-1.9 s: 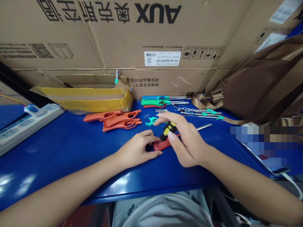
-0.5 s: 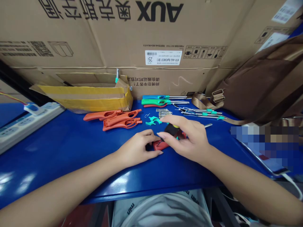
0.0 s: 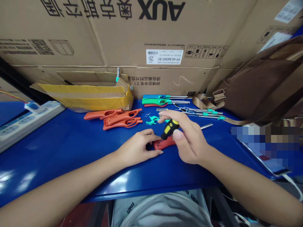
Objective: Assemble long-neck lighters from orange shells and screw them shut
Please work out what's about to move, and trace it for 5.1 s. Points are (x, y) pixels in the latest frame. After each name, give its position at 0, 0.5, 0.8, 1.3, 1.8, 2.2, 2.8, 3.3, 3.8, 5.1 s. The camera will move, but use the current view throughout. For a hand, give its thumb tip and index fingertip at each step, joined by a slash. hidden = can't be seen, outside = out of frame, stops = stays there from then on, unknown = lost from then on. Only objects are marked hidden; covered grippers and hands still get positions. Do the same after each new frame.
right hand: (169, 132)/(160, 116) (169, 132)/(156, 115) (166, 133)/(155, 117) (172, 124)/(159, 106) (168, 130)/(155, 110) (167, 131)/(153, 115) (165, 131)/(154, 122) (165, 131)/(155, 120) (161, 135)/(155, 121) (161, 136)/(154, 122)

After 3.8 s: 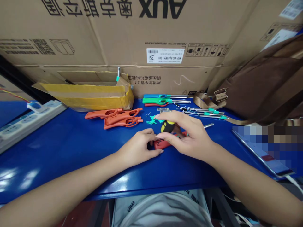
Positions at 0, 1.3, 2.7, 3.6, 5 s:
black and yellow screwdriver: (167, 128) (168, 130) (169, 129) (192, 111) (194, 111)
assembled orange-red long-neck lighter: (165, 144) (165, 144) (164, 144) (161, 137) (161, 95)
left hand: (161, 150)/(159, 146) (161, 151)/(161, 146) (161, 150)/(160, 146) (139, 138)/(142, 135) (151, 96)/(150, 94)
right hand: (162, 135)/(155, 120) (161, 136)/(154, 122) (158, 135)/(156, 124) (190, 110)/(190, 111) (193, 108)/(190, 108)

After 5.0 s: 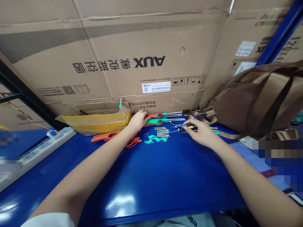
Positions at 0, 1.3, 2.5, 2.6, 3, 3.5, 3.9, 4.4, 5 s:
black and yellow screwdriver: (187, 129) (190, 137) (190, 138) (189, 137) (190, 139) stops
assembled orange-red long-neck lighter: (158, 115) (158, 116) (159, 124) (159, 124) (160, 123) (160, 123) (160, 123) (161, 123) (162, 120)
left hand: (149, 117)/(148, 116) (150, 117)/(148, 118) (155, 129)/(155, 123) (156, 129)/(156, 123) (152, 127)/(154, 123) (152, 125)/(152, 121) (152, 130)/(154, 123) (152, 130)/(155, 126) (155, 127)/(157, 123)
right hand: (185, 127)/(183, 127) (191, 140)/(188, 138) (188, 139)/(188, 139) (185, 135)/(187, 136) (179, 123)/(178, 124) unknown

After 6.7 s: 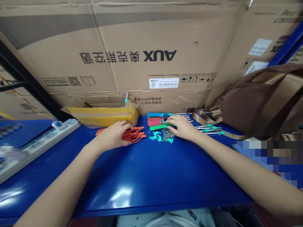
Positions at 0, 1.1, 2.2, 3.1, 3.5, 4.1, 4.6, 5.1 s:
orange lighter shell half, hollow side up: (133, 138) (130, 144) (162, 162) (166, 170) (168, 169) (162, 161) stops
orange lighter shell half, smooth side up: (132, 133) (130, 137) (163, 154) (160, 150) (163, 147) stops
metal lighter neck tube with wired igniter: hidden hidden hidden hidden hidden (197, 121) (196, 128) (194, 122)
left hand: (130, 142)/(133, 130) (128, 148)/(130, 137) (161, 164)/(165, 149) (160, 158)/(158, 149) (159, 179)/(160, 169) (154, 167)/(155, 160) stops
right hand: (167, 127)/(164, 124) (163, 125)/(160, 123) (169, 157)/(167, 155) (171, 154)/(173, 158) (208, 133)/(202, 131) (201, 123)/(200, 121) (196, 129)/(200, 132) (194, 121)/(202, 127)

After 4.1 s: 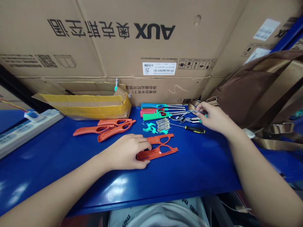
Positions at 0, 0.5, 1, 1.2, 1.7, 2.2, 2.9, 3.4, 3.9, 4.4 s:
metal lighter neck tube with wired igniter: (193, 112) (191, 119) (190, 114) (190, 118) (190, 112) (188, 112) (191, 106) (176, 128) (174, 130) (171, 138)
left hand: (147, 160)/(149, 153) (147, 161)/(149, 153) (146, 161)/(148, 154) (147, 161)/(148, 154) (167, 134)/(169, 127) (175, 113)/(175, 117) (175, 117)/(179, 116) (166, 145)/(161, 137) (151, 160)/(148, 153) (156, 158)/(149, 150)
right hand: (197, 114)/(196, 112) (192, 120)/(195, 123) (190, 112)/(198, 118) (191, 117)/(194, 121) (192, 111)/(192, 115) (190, 114)/(189, 117) (195, 106)/(193, 110) (177, 133)/(175, 129) (175, 131)/(172, 131) (172, 140)/(170, 143)

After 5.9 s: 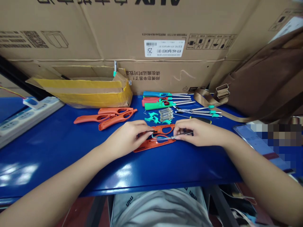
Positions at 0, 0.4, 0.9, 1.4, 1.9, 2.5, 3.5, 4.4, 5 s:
metal lighter neck tube with wired igniter: (177, 136) (176, 136) (175, 137) (175, 138) (172, 136) (171, 137) (171, 138) (174, 140) (177, 141)
left hand: (152, 133)/(156, 133) (151, 140)/(156, 139) (152, 139)/(156, 139) (151, 138)/(155, 138) (151, 134)/(154, 136) (152, 134)/(155, 135) (149, 136)/(151, 138) (151, 139)/(154, 141) (153, 142)/(156, 142)
right hand: (176, 138)/(175, 138) (176, 138)/(175, 140) (176, 139)/(175, 140) (172, 138)/(174, 140) (169, 141)/(164, 138) (168, 143)/(167, 140) (171, 143)/(164, 142) (173, 138)/(176, 139) (174, 122)/(171, 120)

